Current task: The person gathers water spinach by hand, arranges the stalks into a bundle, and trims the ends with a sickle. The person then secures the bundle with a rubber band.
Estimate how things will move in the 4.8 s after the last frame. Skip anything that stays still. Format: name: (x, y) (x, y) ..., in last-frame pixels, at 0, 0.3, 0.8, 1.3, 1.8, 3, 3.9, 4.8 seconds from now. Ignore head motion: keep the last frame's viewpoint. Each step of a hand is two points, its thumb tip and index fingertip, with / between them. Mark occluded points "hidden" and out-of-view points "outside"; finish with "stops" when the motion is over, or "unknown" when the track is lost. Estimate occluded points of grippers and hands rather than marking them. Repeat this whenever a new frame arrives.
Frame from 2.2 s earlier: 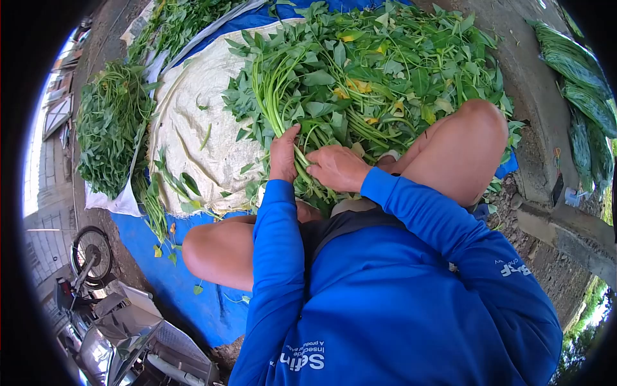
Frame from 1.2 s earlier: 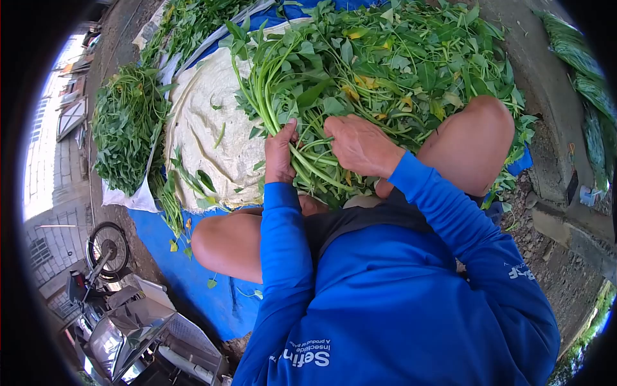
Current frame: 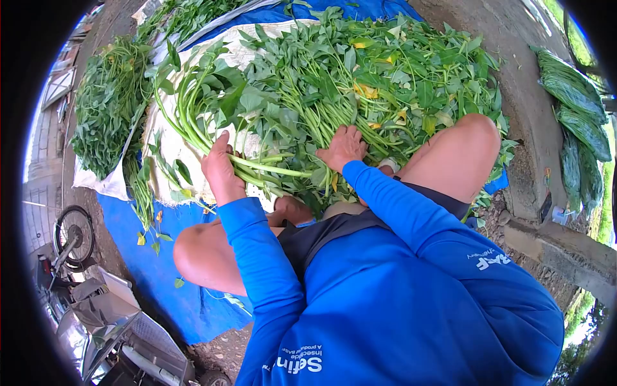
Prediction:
bundle of water spinach: (204, 137) (195, 150) (195, 137) (191, 140) (213, 121) (274, 116) (263, 124) (257, 120)
loose handful of water spinach: (318, 111) (318, 111) (302, 112) (296, 96) (339, 58) (359, 82) stops
left hand: (224, 132)/(225, 141) (214, 139)/(214, 150) (218, 132)/(220, 142) (215, 135)/(215, 146) (240, 120)/(241, 129) (294, 114)/(295, 123) (290, 128)/(289, 129) (285, 125)/(286, 127)
right hand: (323, 152)/(344, 131) (322, 150)/(343, 129) (318, 152)/(332, 133) (317, 144)/(327, 124) (366, 91)/(376, 68) (326, 133)/(327, 123) (370, 95)/(371, 91) (324, 67)/(326, 65)

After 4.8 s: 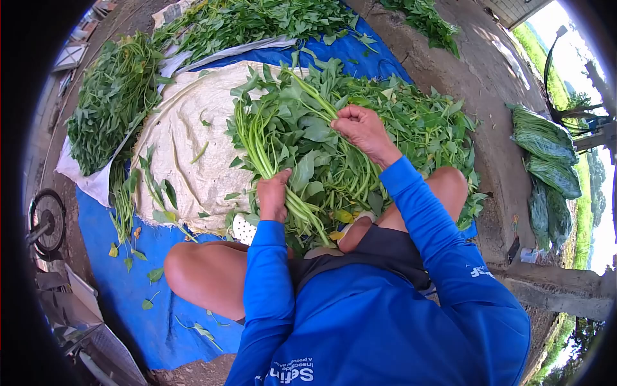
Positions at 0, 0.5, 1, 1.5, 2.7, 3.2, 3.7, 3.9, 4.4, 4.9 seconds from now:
bundle of water spinach: (262, 159) (275, 151) (276, 172) (287, 163) (258, 147) (256, 152) (258, 157) (261, 152) (274, 156) (258, 153)
water spinach stalk: (318, 98) (305, 102) hidden hidden hidden hidden hidden hidden hidden hidden
water spinach stalk: hidden hidden hidden hidden (365, 140) (370, 134) (349, 111) (356, 93) (295, 164) hidden
left hand: (286, 169)/(286, 171) (298, 157)/(298, 161) (296, 178)/(301, 185) (310, 176)/(306, 177) (273, 149)/(275, 161) (279, 155)/(279, 166) (280, 159)/(282, 168) (284, 159)/(285, 167) (288, 158)/(299, 169) (285, 162)/(281, 159)
right hand: (334, 124)/(335, 122) (322, 139)/(323, 134) (296, 196)/(296, 195) (289, 95)/(287, 99) (373, 170)/(377, 170) (379, 147)/(377, 149) (380, 152)/(379, 143) (386, 151)/(387, 141) (325, 201)/(324, 192) (356, 159)/(363, 154)

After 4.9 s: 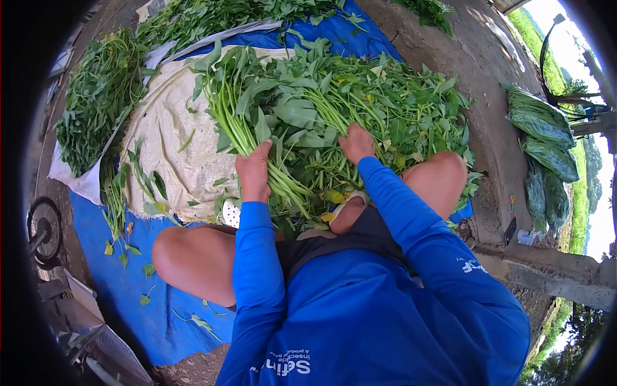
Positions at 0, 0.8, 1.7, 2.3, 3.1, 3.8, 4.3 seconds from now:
bundle of water spinach: (241, 135) (242, 134) (263, 152) (240, 139) (242, 125) (222, 129) (227, 127)
water spinach stalk: (333, 108) (322, 56) hidden hidden hidden hidden hidden
left hand: (268, 142)/(265, 139) (268, 142)/(263, 143) (287, 156)/(288, 158) (262, 142)/(262, 140) (256, 133)/(264, 125) (246, 132)/(248, 134) (251, 128)/(252, 132)
right hand: (345, 137)/(352, 132) (351, 105)/(351, 100) (291, 166)/(289, 163) (307, 188)/(305, 179) (315, 192)/(315, 186) (375, 145)/(371, 129) (389, 136)/(390, 131)

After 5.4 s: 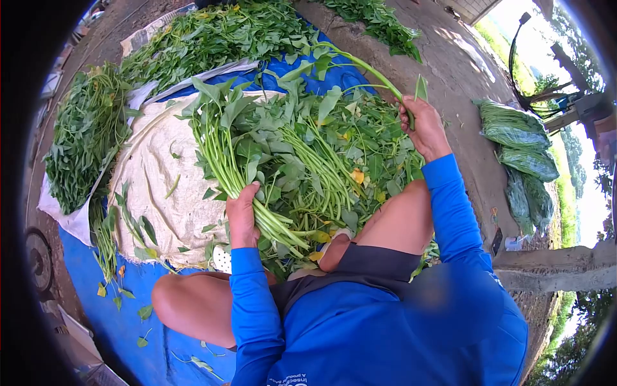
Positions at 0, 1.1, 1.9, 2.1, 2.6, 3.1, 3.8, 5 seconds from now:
bundle of water spinach: (231, 176) (249, 200) (257, 181) (252, 186) (252, 185) (252, 188) (256, 189) (237, 188)
water spinach stalk: hidden hidden (333, 151) (330, 145) (349, 85) (345, 90) (265, 177) hidden
left hand: (256, 183)/(252, 179) (271, 198)/(274, 199) (275, 184)/(280, 187) (272, 190)/(278, 192) (270, 187)/(275, 188) (272, 189)/(274, 191) (266, 191)/(277, 192) (254, 194)/(255, 189)
right hand: (404, 98)/(397, 99) (297, 227)/(298, 222) (347, 168)/(349, 167) (342, 162)/(343, 160) (374, 103)/(373, 102) (368, 118)/(366, 116) (284, 207)/(287, 188) (286, 230)/(287, 229)

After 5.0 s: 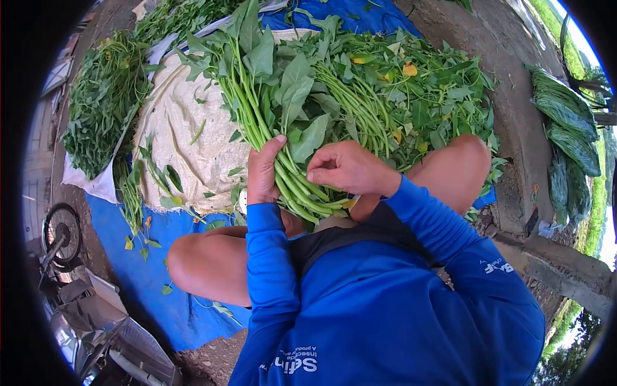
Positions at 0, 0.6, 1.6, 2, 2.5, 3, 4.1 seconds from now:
bundle of water spinach: (258, 130) (251, 128) (266, 123) (275, 135) (275, 143) (228, 137) (248, 123)
water spinach stalk: hidden (369, 88) (376, 6) (295, 124) hidden hidden hidden
left hand: (278, 136)/(280, 130) (274, 134)/(277, 135) (295, 133)/(290, 128) (297, 136)/(300, 133) (300, 142)/(299, 141) (253, 131)/(255, 133) (278, 132)/(277, 130)
right hand: (312, 178)/(313, 176) (383, 108)/(387, 104) (425, 72)/(424, 61) (332, 163)/(331, 160) (323, 168)/(323, 174) (398, 133)/(402, 128) (382, 128)/(387, 129)

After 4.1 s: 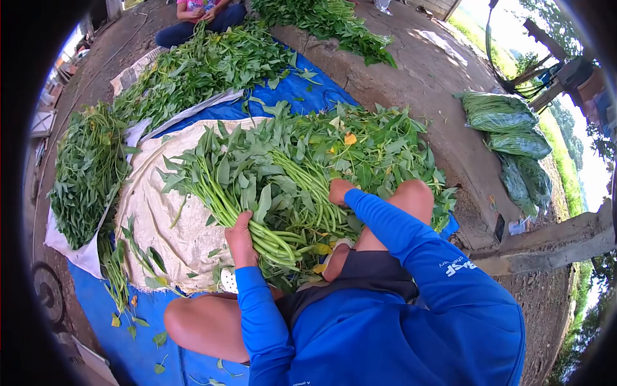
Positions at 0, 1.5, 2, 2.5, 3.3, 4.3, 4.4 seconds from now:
bundle of water spinach: (224, 205) (254, 214) (239, 222) (227, 212) (228, 213) (240, 209) (238, 208)
water spinach stalk: (318, 174) (266, 204) hidden hidden hidden hidden hidden
water spinach stalk: hidden hidden hidden (293, 170) (294, 164) (287, 100) (295, 89)
left hand: (249, 210)/(247, 209) (275, 217)/(278, 215) (260, 221)/(259, 220) (250, 216)/(249, 218) (251, 216)/(251, 216) (259, 212)/(259, 210) (259, 213)/(260, 211)
right hand: (334, 195)/(339, 195) (294, 226)/(295, 226) (294, 209)/(296, 211) (307, 185)/(308, 177) (308, 179)/(313, 177) (319, 121)/(310, 108) (324, 117)/(316, 103)

